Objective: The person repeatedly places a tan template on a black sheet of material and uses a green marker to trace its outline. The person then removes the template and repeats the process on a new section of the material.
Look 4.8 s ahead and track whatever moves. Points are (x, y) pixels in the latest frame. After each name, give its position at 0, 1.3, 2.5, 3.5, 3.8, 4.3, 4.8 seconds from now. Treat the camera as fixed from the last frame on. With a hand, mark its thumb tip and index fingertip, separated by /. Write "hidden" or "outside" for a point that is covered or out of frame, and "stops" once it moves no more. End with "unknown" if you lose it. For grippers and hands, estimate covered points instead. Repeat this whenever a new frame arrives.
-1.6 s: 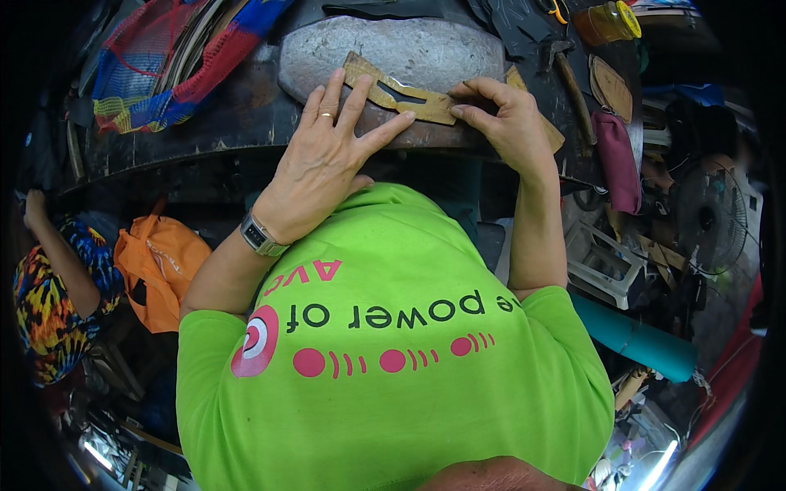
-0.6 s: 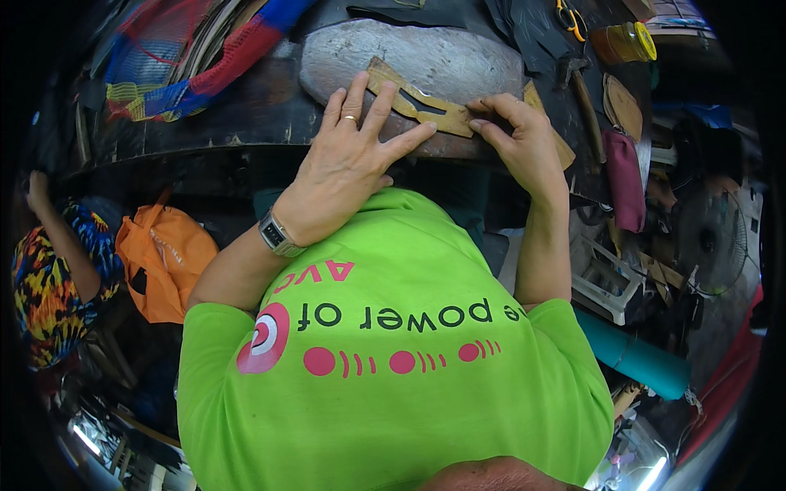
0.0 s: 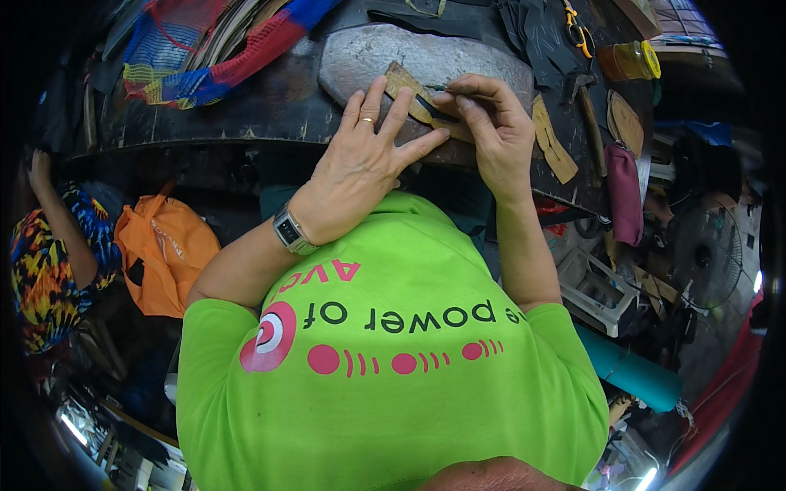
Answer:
thin green marker: (457, 92) (472, 98) (479, 119) (458, 101) (456, 103) (478, 115) hidden
left hand: (392, 177)/(447, 130) (397, 167)/(445, 130) (396, 163)/(445, 129) (399, 166)/(444, 130) (399, 164)/(445, 131) (399, 162)/(446, 127) (395, 174)/(447, 126)
right hand: (464, 97)/(456, 83) (480, 101)/(475, 90) (484, 122)/(482, 113) (468, 106)/(460, 93) (465, 108)/(458, 98) (482, 116)/(476, 109) (472, 140)/(481, 111)

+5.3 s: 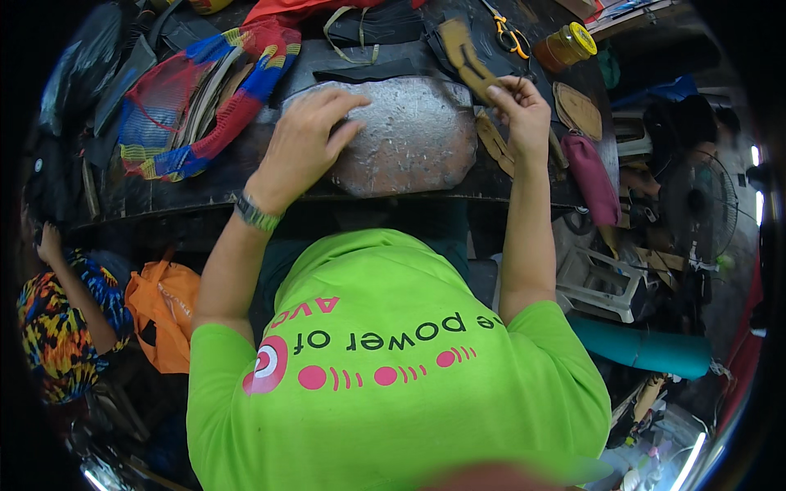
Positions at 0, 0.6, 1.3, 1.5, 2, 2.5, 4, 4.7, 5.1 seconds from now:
tan slotted cardboard template: (468, 64) (518, 62) (397, 92) (374, 127) (529, 94) (522, 141) (529, 140) (523, 129) (511, 138)
curved black material strip: (365, 71) (391, 116) (378, 134) (375, 141) (375, 128) (378, 128) hidden (379, 129) (378, 129)
thin green marker: hidden hidden (483, 86) (513, 94) (569, 112) hidden hidden hidden hidden
left hand: (359, 127)/(363, 100) (364, 117)/(362, 113) (335, 157)/(333, 144) (332, 151)/(332, 139) (327, 145)/(329, 129) (320, 144)/(330, 129) unknown
right hand: (489, 87)/(494, 79) (527, 92)/(531, 91) (456, 103)/(448, 84) (417, 118)/(404, 104) (544, 111)/(546, 98) (534, 152)/(535, 141) (533, 156)/(542, 141) (497, 167)/(504, 143) (496, 170)/(509, 149)

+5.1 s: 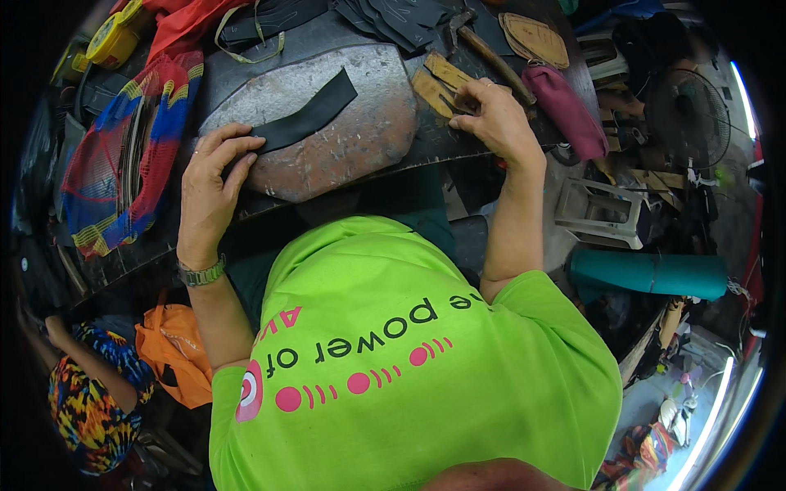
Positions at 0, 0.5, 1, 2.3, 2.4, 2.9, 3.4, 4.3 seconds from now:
tan slotted cardboard template: (436, 96) (425, 89) (249, 167) (238, 161) (238, 162) (244, 160) (250, 152) (260, 144)
left hand: (249, 159)/(255, 138) (255, 162)/(261, 144) (259, 154)/(245, 115) (266, 156)/(265, 140) (272, 160)/(267, 138) (295, 182)/(290, 136) (326, 195)/(315, 136) (328, 198)/(329, 130)
right hand: (454, 124)/(463, 97) (457, 103)/(459, 90) (321, 125)/(305, 110) (305, 118)/(289, 109) (305, 118)/(288, 110) (323, 109)/(313, 96) (371, 114)/(353, 85) (373, 122)/(356, 86)

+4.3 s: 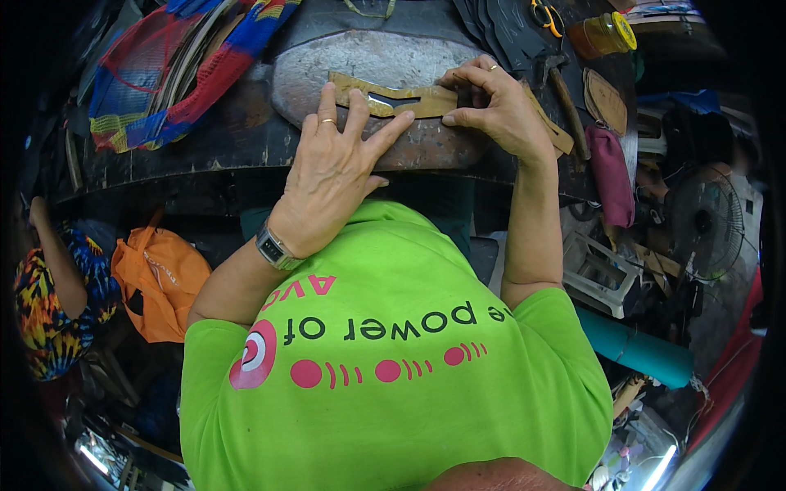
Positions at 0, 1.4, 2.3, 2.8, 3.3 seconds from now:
thin green marker: hidden hidden hidden (495, 78) (473, 86)
left hand: (377, 175)/(410, 111) (371, 175)/(390, 112) (372, 173)/(411, 111) (368, 156)/(414, 111) (368, 155)/(416, 110)
right hand: (448, 120)/(444, 80) (450, 118)/(442, 82) (452, 117)/(442, 85) (488, 91)/(478, 73) (489, 75)/(460, 61)

